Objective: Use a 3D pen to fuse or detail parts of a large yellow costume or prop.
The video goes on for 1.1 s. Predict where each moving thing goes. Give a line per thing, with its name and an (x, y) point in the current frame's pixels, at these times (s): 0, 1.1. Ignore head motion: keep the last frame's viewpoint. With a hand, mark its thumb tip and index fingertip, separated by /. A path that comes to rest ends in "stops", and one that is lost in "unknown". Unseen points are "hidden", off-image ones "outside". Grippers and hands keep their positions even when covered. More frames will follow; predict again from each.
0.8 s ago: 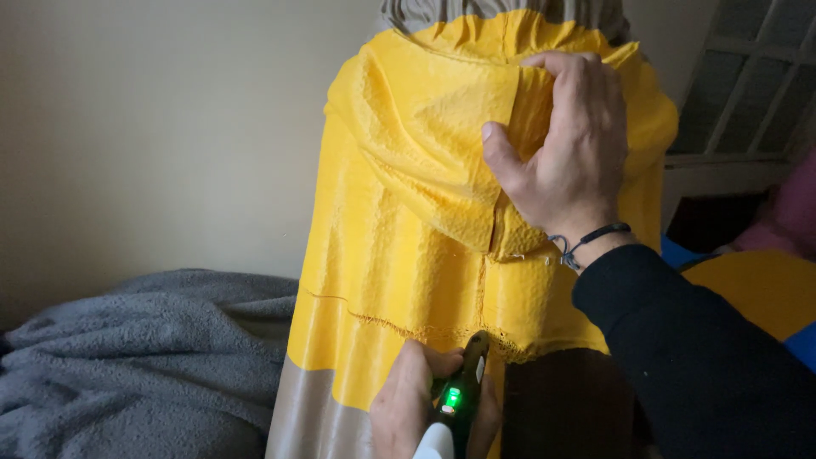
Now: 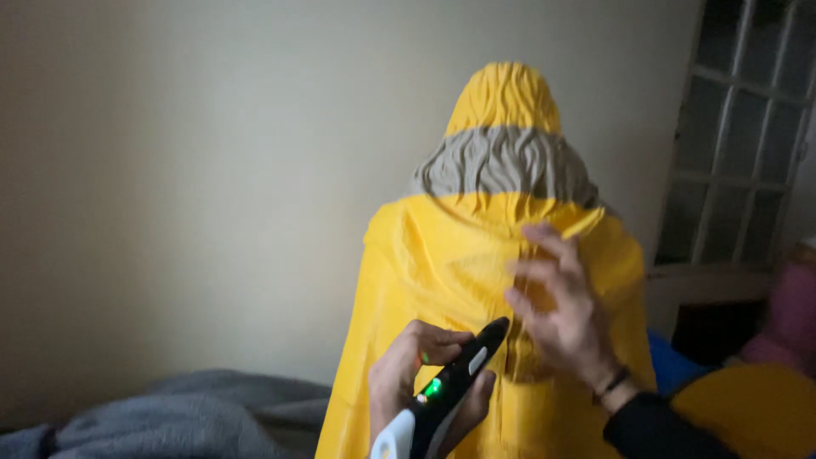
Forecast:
black and white 3D pen: (440, 389) (591, 371)
left hand: (491, 376)/(452, 361) (492, 448)/(427, 403)
right hand: (511, 295)/(518, 259) (518, 317)/(517, 288)

